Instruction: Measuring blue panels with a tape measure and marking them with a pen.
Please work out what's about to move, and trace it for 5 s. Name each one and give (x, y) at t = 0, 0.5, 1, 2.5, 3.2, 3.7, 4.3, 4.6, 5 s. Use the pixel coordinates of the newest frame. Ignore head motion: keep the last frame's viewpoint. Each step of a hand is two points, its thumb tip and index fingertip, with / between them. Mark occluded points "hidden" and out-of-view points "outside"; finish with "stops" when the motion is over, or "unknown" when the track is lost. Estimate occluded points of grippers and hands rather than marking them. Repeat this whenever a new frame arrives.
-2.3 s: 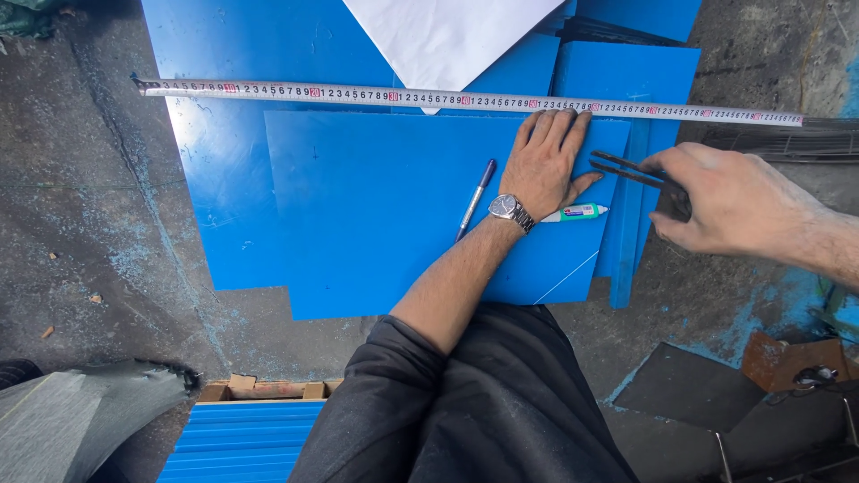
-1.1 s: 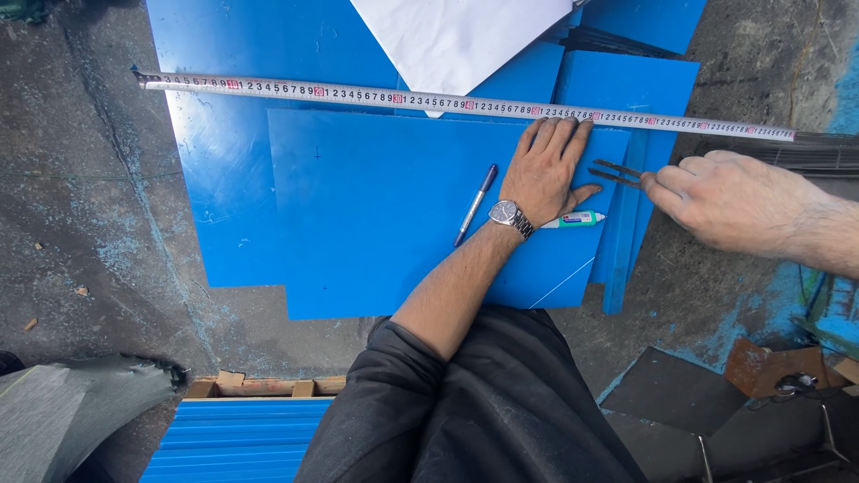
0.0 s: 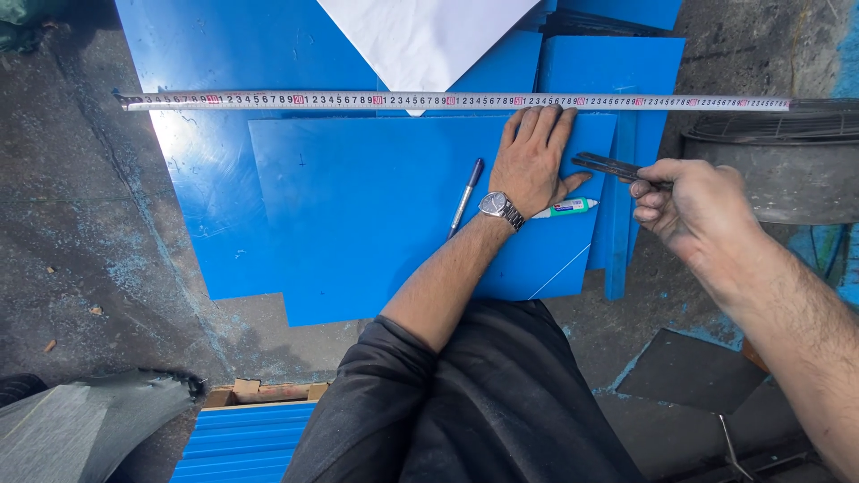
dark metal dividers: (620, 170) (630, 170) (614, 162) (585, 161) (653, 160) (654, 250) (532, 296) (478, 272) (336, 198)
left hand: (591, 174)/(570, 106) (590, 175)/(569, 108) (591, 175)/(569, 110) (591, 175)/(566, 108) (593, 175)/(571, 108) (569, 186)/(549, 140) (306, 313)/(260, 313) (278, 266)/(224, 254) (317, 174)/(269, 148)
right hand: (654, 169)/(651, 171) (659, 179)/(651, 180) (653, 174)/(666, 170) (630, 174)/(633, 168) (689, 173)/(698, 168) (679, 279)/(670, 266) (551, 303)/(549, 295) (502, 284)/(503, 275) (354, 200)/(366, 196)

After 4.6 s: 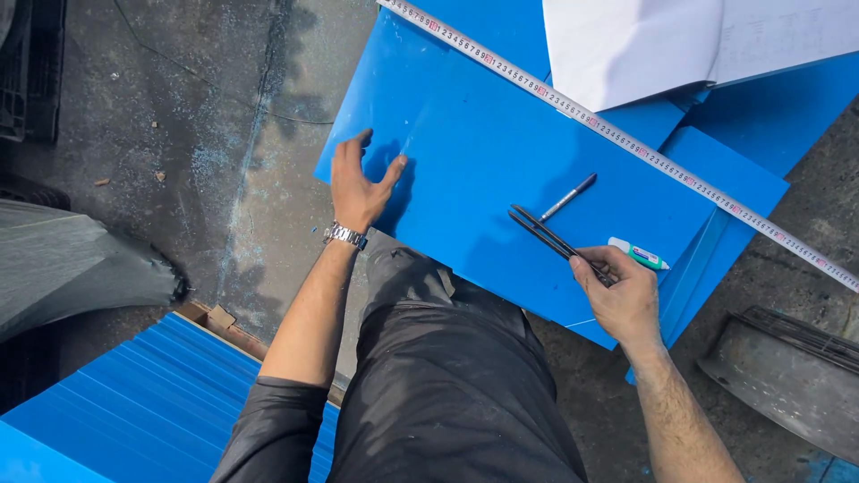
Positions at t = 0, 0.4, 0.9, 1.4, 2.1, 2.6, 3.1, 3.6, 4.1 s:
dark metal dividers: (560, 244) (498, 114) (489, 96) (494, 92) (485, 92) (478, 86) (461, 84) (453, 83) (462, 78)
left hand: (405, 155)/(370, 128) (471, 112)/(440, 84) (471, 102)/(442, 86) (474, 101)/(443, 86) (475, 109)/(445, 86) (474, 106)/(444, 88) stops
right hand: (578, 261)/(580, 257) (515, 117)/(523, 121) (502, 102)/(511, 103) (509, 101)/(518, 98) (498, 101)/(513, 100) (493, 93)/(504, 93) (492, 101)/(492, 100) (483, 102)/(487, 107) (481, 94)/(492, 84)

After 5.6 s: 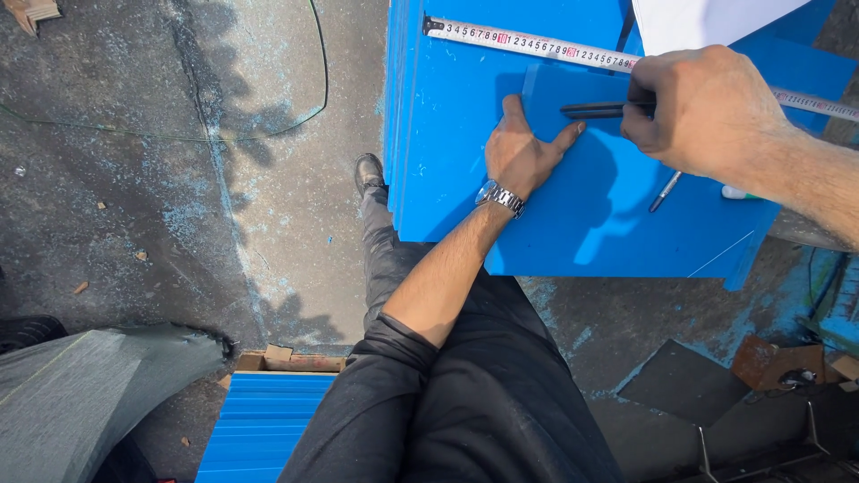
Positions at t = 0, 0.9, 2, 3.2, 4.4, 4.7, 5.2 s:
dark metal dividers: (604, 110) (613, 127) (603, 115) (608, 120) (688, 261) (680, 250) (627, 260)
left hand: (580, 124)/(527, 110) (577, 124)/(528, 109) (581, 123)/(528, 112) (581, 133)/(534, 115) (540, 272)/(497, 216) (554, 277)/(500, 232) (552, 280)/(499, 242)
right hand: (644, 103)/(658, 109) (673, 180)/(644, 119) (681, 129)/(658, 121) (637, 119)/(632, 130) (723, 302)/(715, 260) (690, 283)/(675, 261) (648, 287)/(632, 271)

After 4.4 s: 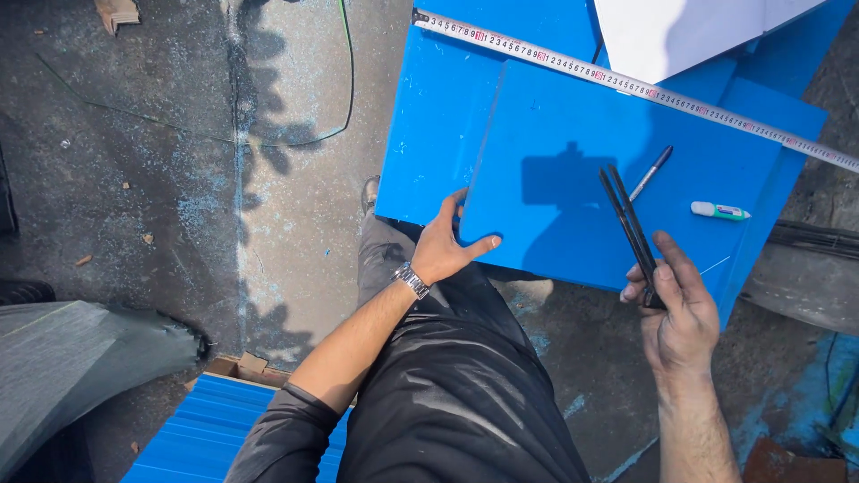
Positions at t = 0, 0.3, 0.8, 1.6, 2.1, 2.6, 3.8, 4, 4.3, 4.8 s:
dark metal dividers: (634, 235) (633, 235) (580, 240) (596, 178) (527, 179) stops
white measuring tape strip: (638, 89) (638, 89) (638, 89) (639, 97) (612, 168) (612, 159) (618, 147) (620, 146) stops
left hand: (495, 242)/(462, 190) (510, 252)/(465, 209) (507, 256)/(463, 218) (507, 13)/(501, 26) (488, 92)/(480, 90) (487, 102)/(478, 97) (491, 98)/(482, 93) stops
right hand: (665, 272)/(662, 238) (642, 269)/(630, 250) (599, 267)/(587, 255) (588, 206)/(577, 200) (524, 199)/(514, 201) stops

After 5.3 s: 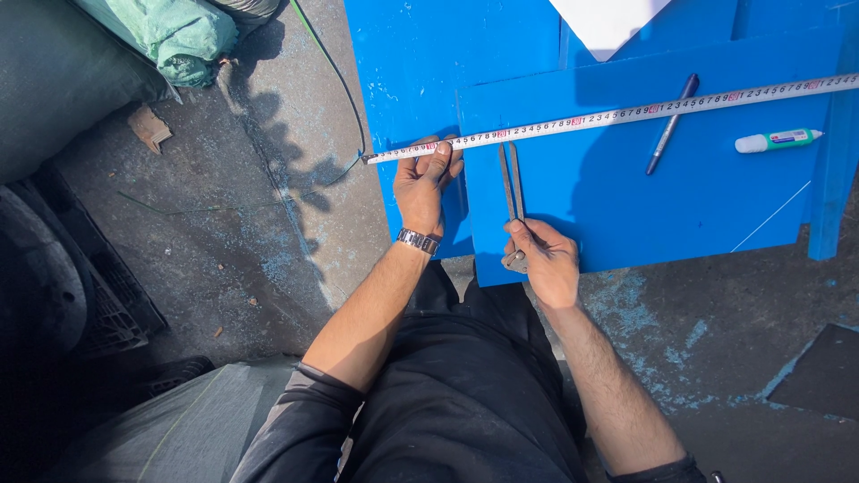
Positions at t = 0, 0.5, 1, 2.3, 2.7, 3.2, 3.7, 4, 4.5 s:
dark metal dividers: (514, 204) (514, 227) (530, 288) (561, 301) (551, 299) (549, 291) (544, 293) (532, 290) (514, 288)
left hand: (443, 145)/(434, 140) (451, 195)/(460, 196) (501, 254)/(511, 237) (525, 264)/(468, 228) (524, 262)/(473, 229) (525, 264)/(473, 230) stops
right hand: (513, 224)/(508, 229) (516, 253)/(508, 254) (538, 309)/(528, 307) (575, 312)/(582, 303) (560, 310)/(580, 297) (562, 303)/(582, 292) (557, 305)/(576, 294) (548, 300)/(570, 291) (551, 297)/(561, 284)

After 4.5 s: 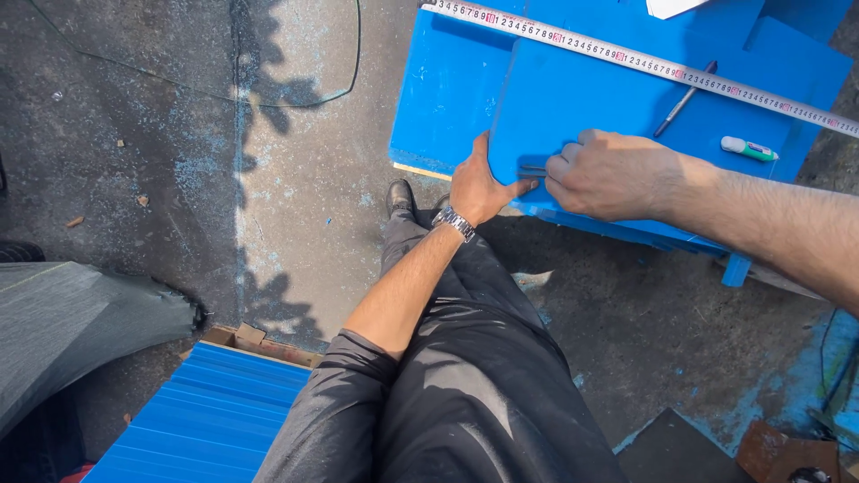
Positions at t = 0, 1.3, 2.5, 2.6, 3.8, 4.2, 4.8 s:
dark metal dividers: (534, 172) (530, 174) (551, 177) (545, 178) (536, 174) stops
right hand: (571, 184)/(583, 177) (562, 194)/(578, 185) (562, 192)/(574, 166) (557, 206)/(562, 176) (581, 193)/(562, 175) (590, 198)/(578, 180) (575, 176)/(585, 167)

